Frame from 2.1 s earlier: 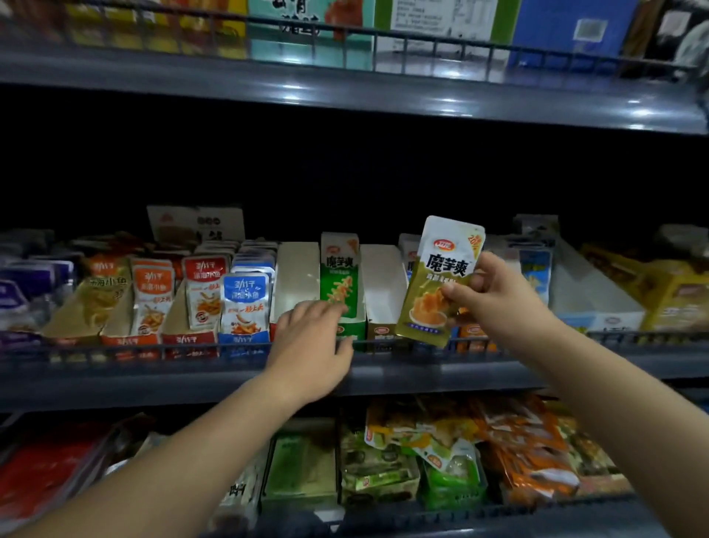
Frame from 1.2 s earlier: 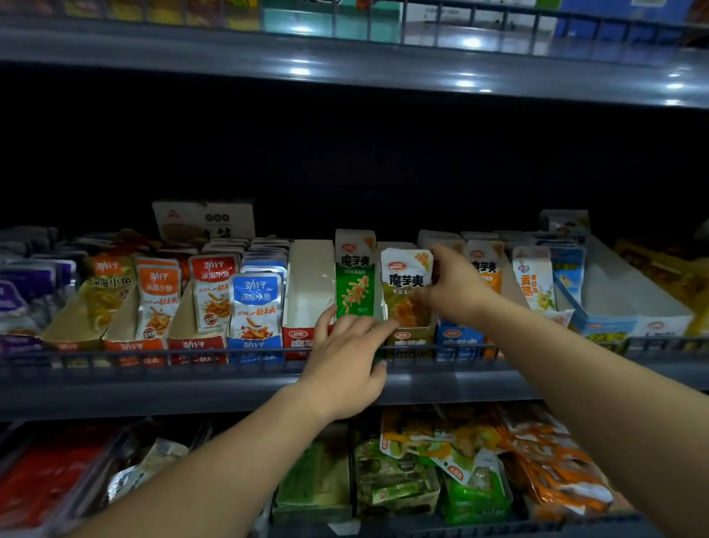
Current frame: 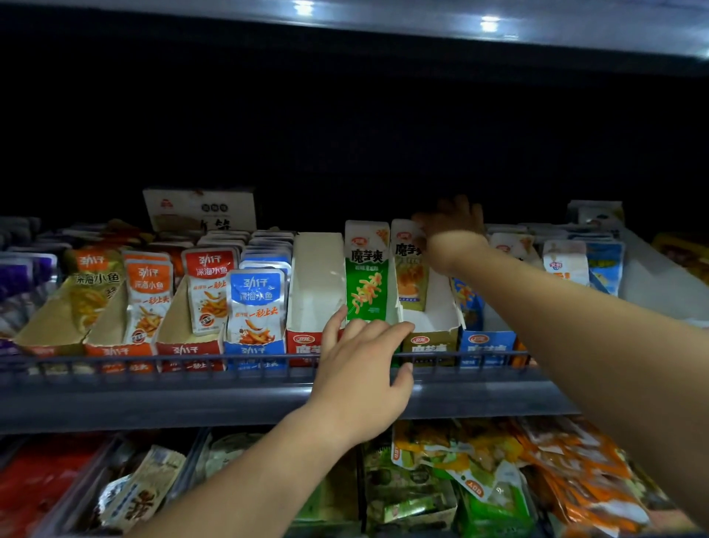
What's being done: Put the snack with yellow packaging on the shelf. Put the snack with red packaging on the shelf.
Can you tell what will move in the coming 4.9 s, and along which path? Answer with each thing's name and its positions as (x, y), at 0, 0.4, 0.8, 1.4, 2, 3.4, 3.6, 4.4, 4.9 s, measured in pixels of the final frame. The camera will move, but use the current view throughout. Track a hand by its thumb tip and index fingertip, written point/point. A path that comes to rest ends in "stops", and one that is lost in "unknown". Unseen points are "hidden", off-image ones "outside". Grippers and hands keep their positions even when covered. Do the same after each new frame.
left hand: (415, 352)/(416, 310) (418, 352)/(417, 309) (418, 355)/(418, 310) (417, 359)/(417, 311) (316, 442)/(319, 406) outside outside outside outside
right hand: (420, 239)/(415, 213) (424, 234)/(417, 217) (428, 231)/(419, 229) (423, 240)/(423, 214) (398, 485)/(393, 461) outside outside outside outside

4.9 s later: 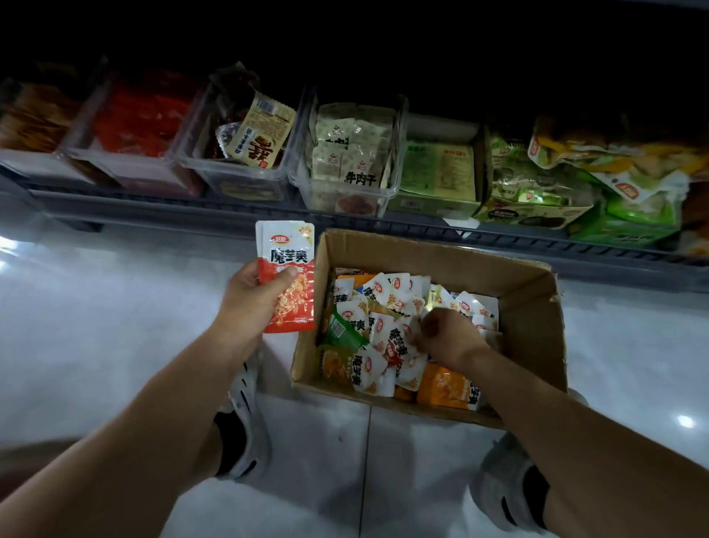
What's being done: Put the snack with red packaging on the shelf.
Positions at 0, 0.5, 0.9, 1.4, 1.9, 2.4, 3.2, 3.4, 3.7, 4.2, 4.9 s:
bunch of red snack packets: (287, 276) (302, 274) (404, 316) (369, 315) (364, 312) (414, 329) outside outside hidden hidden hidden
left hand: (298, 270)/(294, 265) (310, 265)/(308, 259) (406, 298)/(399, 292) (378, 311)/(369, 289) (372, 307)/(364, 286) (419, 301)/(412, 296) (707, 81)/(679, 83) outside unknown
right hand: (409, 329)/(421, 334) (462, 281)/(464, 276) (430, 264)/(432, 261) (464, 363)/(451, 352) (464, 338)/(464, 342) (459, 312)/(451, 296) outside outside unknown

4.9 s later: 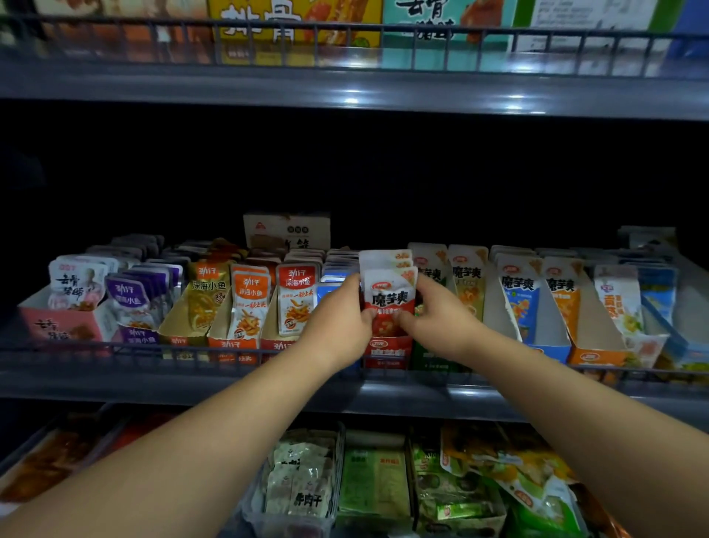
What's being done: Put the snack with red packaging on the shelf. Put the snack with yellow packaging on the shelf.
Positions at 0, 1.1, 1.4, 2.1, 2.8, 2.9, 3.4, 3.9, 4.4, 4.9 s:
left hand: (375, 305)/(373, 276) (373, 350)/(374, 332) (372, 355)/(375, 330) (365, 371)/(365, 327) outside outside outside outside outside outside
right hand: (392, 310)/(392, 279) (386, 276)/(391, 251) (384, 275)/(381, 232) (396, 354)/(397, 330) outside outside outside outside outside outside

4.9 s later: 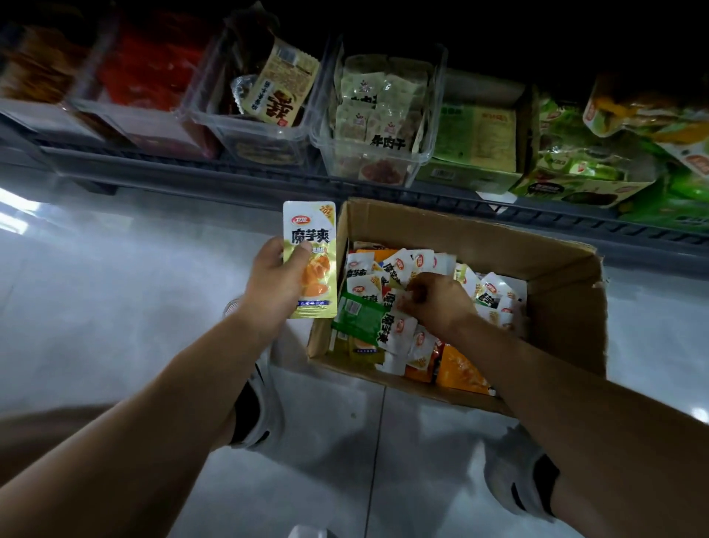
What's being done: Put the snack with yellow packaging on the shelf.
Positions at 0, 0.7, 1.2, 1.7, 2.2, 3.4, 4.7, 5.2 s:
bunch of yellow snack packets: (310, 260) (313, 266) (339, 248) (283, 257) (291, 252) outside hidden hidden
left hand: (307, 242)/(309, 249) (307, 249)/(310, 253) (339, 228)/(327, 226) (288, 254)/(286, 247) (297, 251)/(295, 243) outside unknown
right hand: (401, 300)/(408, 290) (372, 284)/(376, 283) (406, 200)/(414, 203) (372, 281)/(352, 276) (372, 276)/(360, 288) outside unknown

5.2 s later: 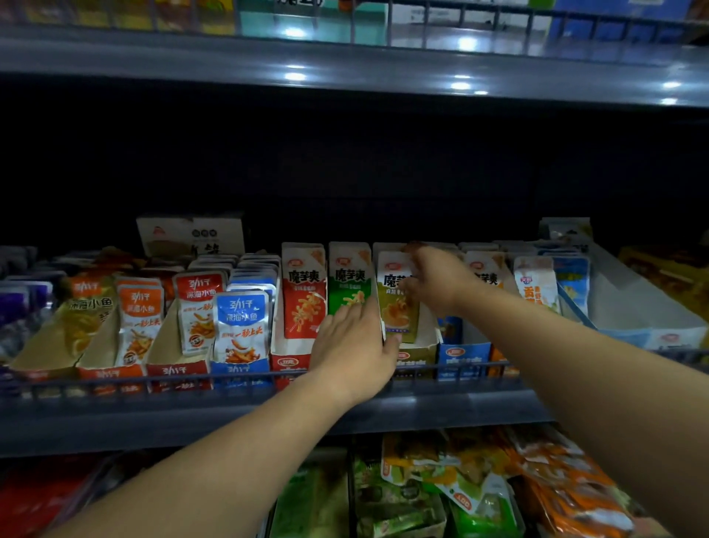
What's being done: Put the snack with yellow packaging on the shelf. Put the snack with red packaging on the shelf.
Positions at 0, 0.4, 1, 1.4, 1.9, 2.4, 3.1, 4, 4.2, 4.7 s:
left hand: (399, 328)/(377, 292) (398, 328)/(377, 290) (268, 447)/(274, 447) outside outside outside outside outside outside outside
right hand: (399, 281)/(407, 257) (396, 273)/(393, 237) (357, 458)/(361, 458) outside outside outside outside outside outside outside

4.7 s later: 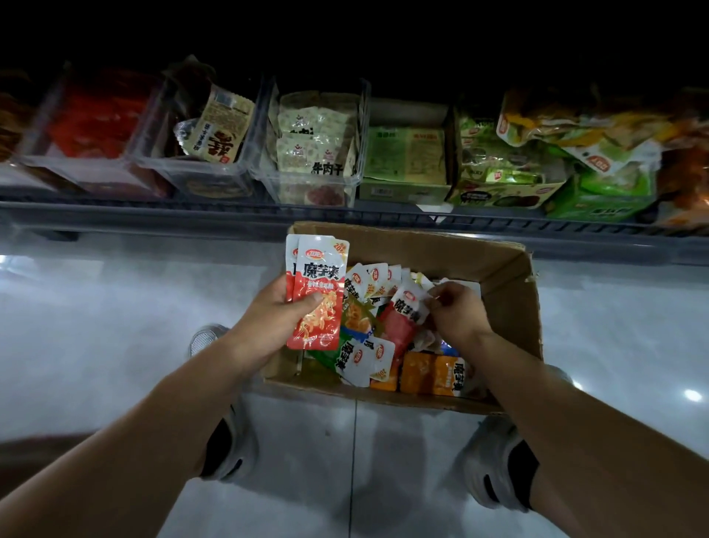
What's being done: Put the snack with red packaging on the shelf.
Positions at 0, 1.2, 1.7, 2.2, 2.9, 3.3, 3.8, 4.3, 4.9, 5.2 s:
bunch of red snack packets: (317, 293) (319, 299) (379, 299) (449, 260) (508, 257) (458, 289) (439, 300) (510, 222) hidden hidden
left hand: (326, 289)/(324, 272) (331, 289)/(322, 268) (380, 291)/(374, 271) (442, 207)/(431, 185) (453, 260)/(432, 213) (433, 292)/(427, 247) (429, 302)/(426, 255) (502, 190)/(480, 155) unknown
right hand: (427, 295)/(427, 295) (420, 333)/(424, 326) (435, 240)/(441, 241) (488, 251)/(482, 232) (568, 219)/(579, 196) (495, 261)/(512, 241) (478, 270)/(471, 260) (542, 194)/(525, 201) unknown

